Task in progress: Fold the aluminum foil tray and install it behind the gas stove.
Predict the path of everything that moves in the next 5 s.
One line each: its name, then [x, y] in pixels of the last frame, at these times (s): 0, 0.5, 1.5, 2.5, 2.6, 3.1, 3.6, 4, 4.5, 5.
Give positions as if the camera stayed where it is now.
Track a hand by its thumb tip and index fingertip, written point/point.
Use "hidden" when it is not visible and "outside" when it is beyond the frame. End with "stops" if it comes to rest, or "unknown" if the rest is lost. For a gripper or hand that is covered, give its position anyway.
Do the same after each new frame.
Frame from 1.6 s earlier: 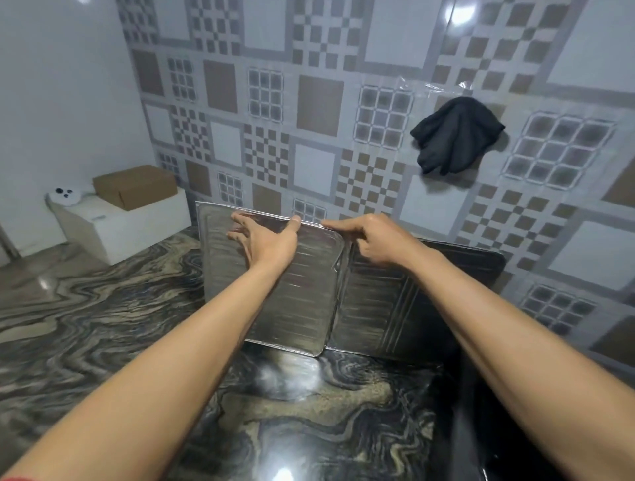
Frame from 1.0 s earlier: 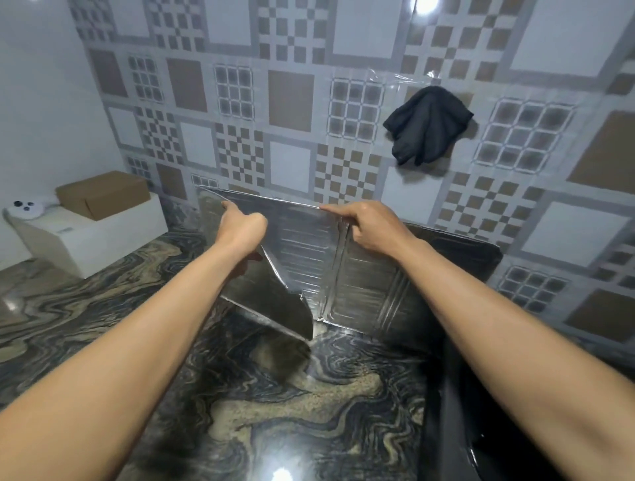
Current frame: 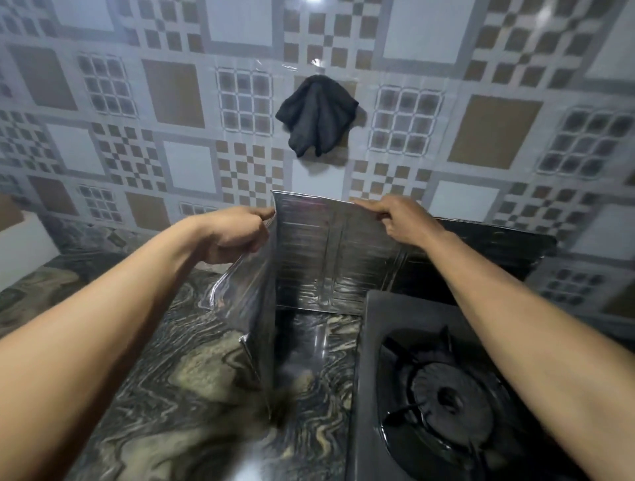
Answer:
folding aluminum foil tray: [347, 263] [405, 267] [475, 271] [480, 257] [478, 256] [479, 256] [484, 255] [479, 262] [467, 265] [444, 260]
left hand: [247, 243]/[285, 210] [324, 251]/[348, 218] [377, 275]/[377, 229] [382, 282]/[380, 269] [370, 281]/[373, 267] [375, 287]/[370, 288] [389, 270]/[377, 269] [384, 248]/[381, 200] [391, 245]/[388, 199] [470, 277]/[480, 229]
right hand: [389, 217]/[356, 197] [415, 226]/[389, 204] [461, 229]/[427, 203] [374, 237]/[371, 201] [371, 240]/[370, 200] [367, 244]/[369, 197] [385, 240]/[383, 193] [434, 247]/[421, 219] [454, 251]/[439, 225] [525, 280]/[519, 239]

